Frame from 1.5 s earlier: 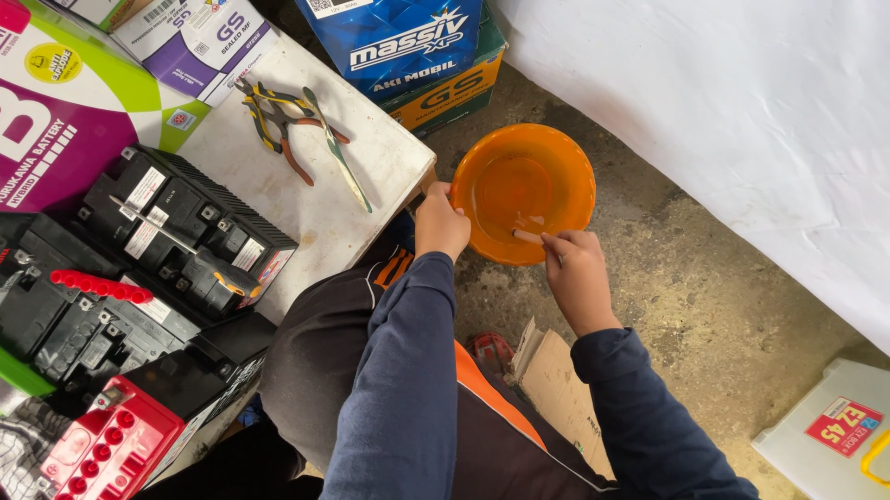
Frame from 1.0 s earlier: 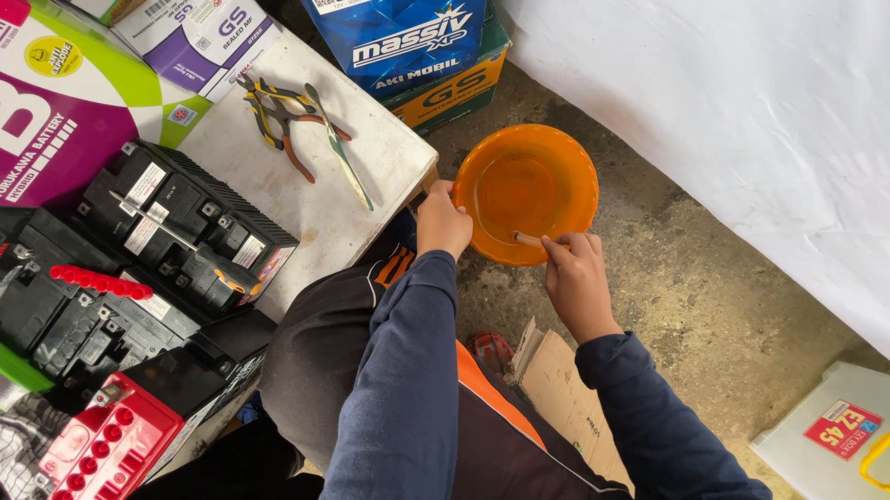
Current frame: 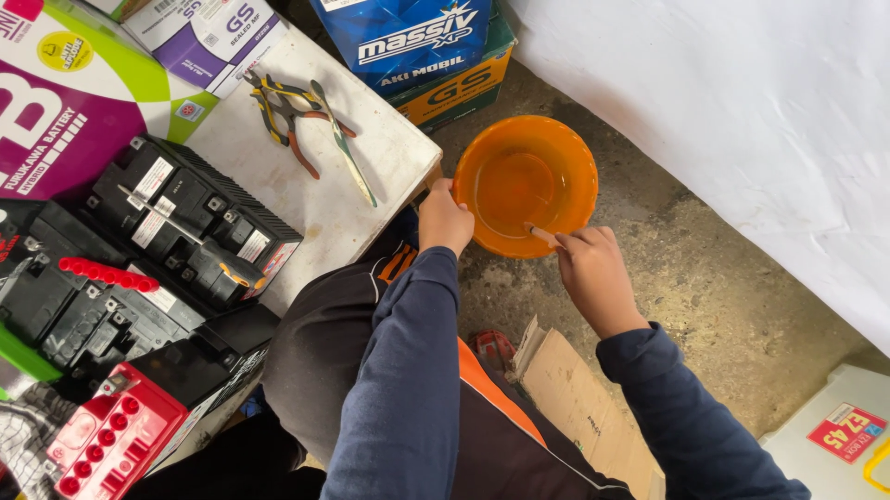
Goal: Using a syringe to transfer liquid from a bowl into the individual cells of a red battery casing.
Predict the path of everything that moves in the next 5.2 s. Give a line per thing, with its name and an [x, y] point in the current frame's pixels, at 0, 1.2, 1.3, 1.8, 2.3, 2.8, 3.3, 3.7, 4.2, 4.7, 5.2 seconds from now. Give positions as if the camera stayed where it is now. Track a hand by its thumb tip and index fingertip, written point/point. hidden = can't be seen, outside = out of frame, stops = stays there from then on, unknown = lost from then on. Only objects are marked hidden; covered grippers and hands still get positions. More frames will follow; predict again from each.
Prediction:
clear plastic syringe: [548, 237] [545, 237] [545, 237] [544, 236] [545, 236] [547, 226] [513, 212] [421, 223] [139, 386] outside outside
left hand: [459, 201]/[449, 184] [458, 199]/[450, 183] [458, 200]/[450, 184] [458, 200]/[448, 183] [458, 200]/[449, 183] [457, 193]/[440, 174] [478, 216]/[500, 167] [390, 232]/[397, 204] [176, 401]/outside outside [23, 409]/[10, 368]
right hand: [560, 250]/[554, 237] [570, 254]/[551, 239] [570, 252]/[552, 238] [575, 255]/[553, 236] [580, 256]/[557, 235] [589, 241]/[582, 213] [558, 229]/[564, 196] [483, 217]/[514, 141] [145, 372]/[125, 332] outside outside

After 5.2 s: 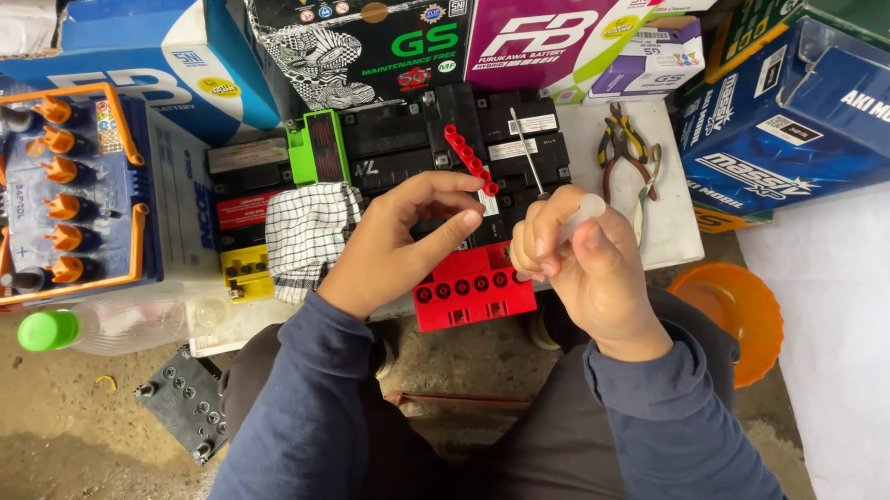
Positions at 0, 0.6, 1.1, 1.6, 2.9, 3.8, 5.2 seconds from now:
clear plastic syringe: [563, 233] [564, 240] [555, 265] [550, 272] [546, 279] [582, 259] [579, 260]
left hand: [470, 224]/[478, 189] [484, 230]/[500, 193] [485, 230]/[501, 194] [485, 234]/[496, 197] [473, 214]/[482, 192] stops
right hand: [584, 225]/[551, 249] [553, 241]/[534, 277] [606, 260]/[549, 302] [598, 263]/[547, 309] [604, 279]/[528, 303] [664, 231]/[582, 281] [635, 232]/[576, 274]

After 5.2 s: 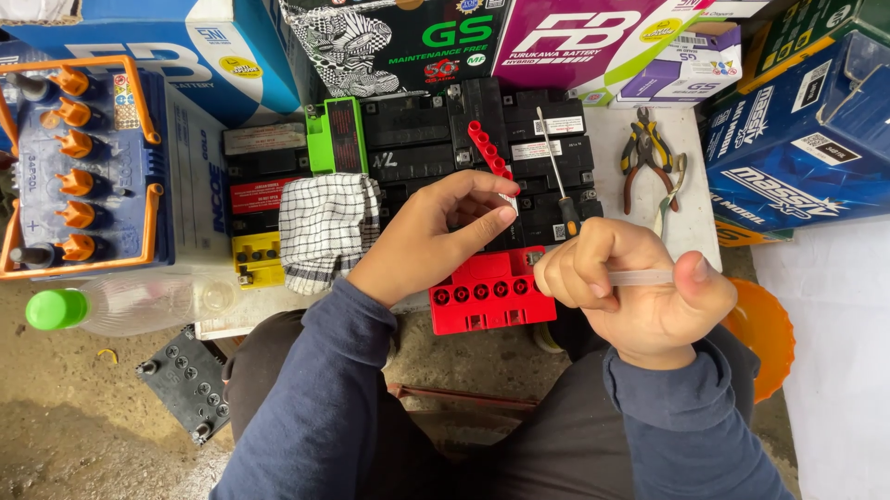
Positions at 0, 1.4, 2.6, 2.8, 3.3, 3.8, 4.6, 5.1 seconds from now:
clear plastic syringe: [619, 278] [619, 278] [617, 278] [614, 278] [605, 283] stops
right hand: [688, 255]/[612, 291] [685, 255]/[614, 290] [669, 255]/[612, 289] [663, 257]/[610, 290] [645, 265]/[602, 293] [635, 264]/[599, 291] [619, 265]/[586, 296] [613, 267]/[587, 299]

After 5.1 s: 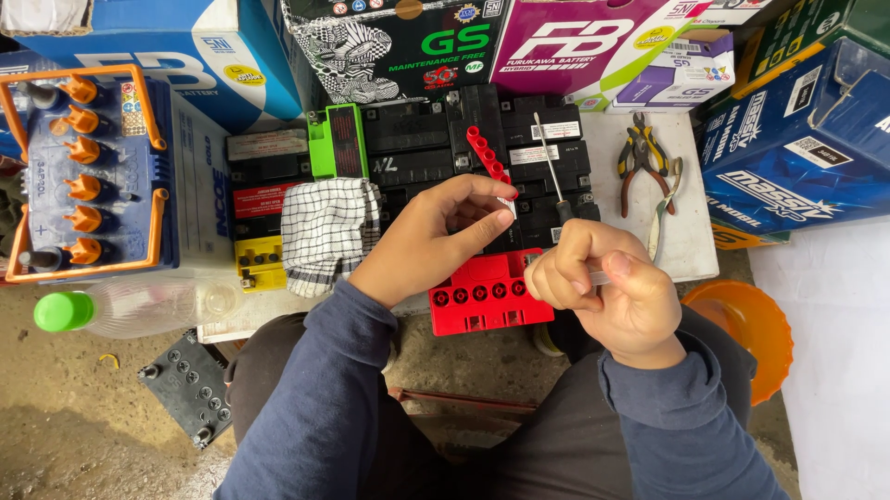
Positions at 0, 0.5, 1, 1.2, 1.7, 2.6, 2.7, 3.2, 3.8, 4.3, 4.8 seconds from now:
clear plastic syringe: [595, 278] [596, 277] [594, 277] [593, 278] [589, 277] [567, 275] [565, 275] [554, 275] [576, 301] [611, 305] [606, 333]
left hand: [506, 221]/[511, 196] [506, 221]/[513, 197] [505, 222]/[513, 196] [505, 222]/[513, 196] [506, 221]/[513, 196] [506, 221]/[513, 196] [506, 221]/[513, 196] [501, 216]/[505, 194] [478, 289]/[461, 230] [487, 351]/[447, 259] [476, 363]/[458, 295]
right hand: [607, 265]/[583, 297] [603, 265]/[586, 294] [600, 264]/[584, 293] [596, 260]/[584, 289] [586, 262]/[573, 282] [570, 265]/[553, 258] [568, 264]/[548, 257] [556, 257]/[524, 255] [558, 305]/[565, 263] [622, 306]/[662, 244] [611, 341]/[635, 309]

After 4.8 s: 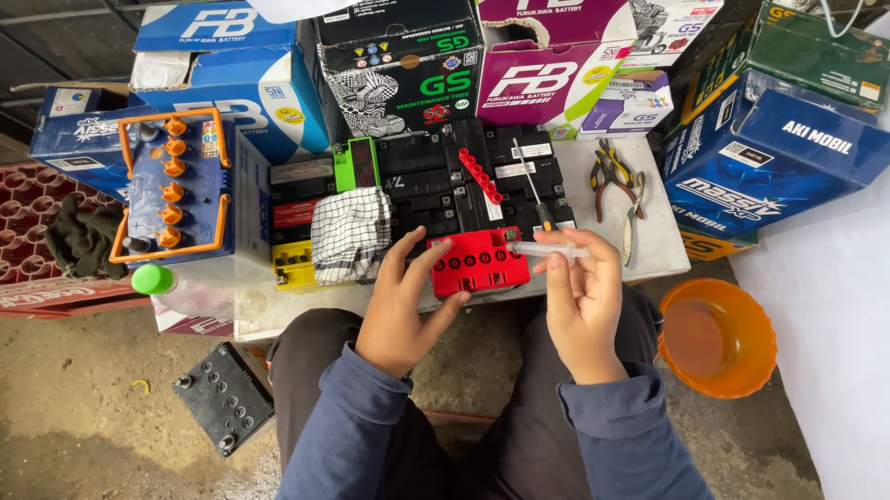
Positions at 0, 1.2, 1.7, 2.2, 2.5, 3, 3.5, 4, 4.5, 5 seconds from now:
clear plastic syringe: [551, 250] [632, 297] [719, 325] [728, 347] [710, 343] [701, 344] stops
orange plastic bowl: [716, 337] [716, 337] [716, 337] [716, 337] [704, 320] stops
left hand: [464, 293]/[448, 238] [650, 387]/[661, 345] [717, 383]/[727, 355] [667, 321]/[672, 306] [651, 307]/[641, 285] [659, 304]/[642, 282] [655, 296]/[649, 278] stops
right hand: [555, 256]/[567, 230] [627, 342]/[644, 321] [721, 356]/[733, 346] [735, 369]/[749, 360] [722, 360]/[726, 350] [709, 360]/[712, 349] [703, 362]/[709, 354] [702, 364]/[709, 356] [706, 360]/[706, 353] [710, 363]/[707, 354]

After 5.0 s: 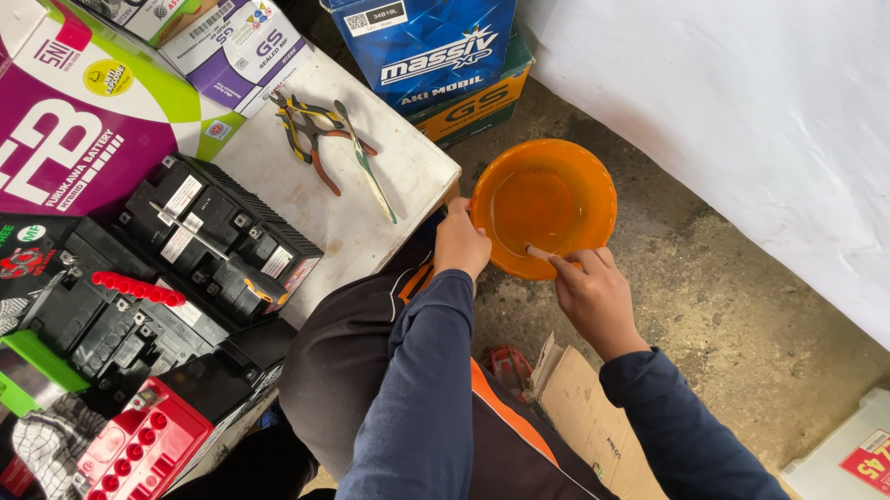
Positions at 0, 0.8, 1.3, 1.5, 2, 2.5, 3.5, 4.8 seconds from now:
clear plastic syringe: [545, 256] [547, 254] [553, 256] [554, 256] [550, 253] [551, 255] [562, 242] [503, 209]
orange plastic bowl: [542, 208] [541, 209] [541, 208] [541, 207] [542, 206] [542, 207] [537, 201] [517, 245]
left hand: [475, 225]/[465, 205] [475, 223]/[464, 205] [474, 224]/[463, 204] [474, 224]/[463, 204] [476, 224]/[464, 204] [475, 224]/[464, 204] [477, 222]/[462, 201] [461, 213]/[479, 190]
right hand: [562, 264]/[552, 258] [572, 265]/[551, 258] [573, 268]/[552, 260] [573, 268]/[553, 259] [576, 266]/[556, 257] [576, 273]/[559, 259] [593, 258]/[576, 241] [555, 224]/[548, 196]

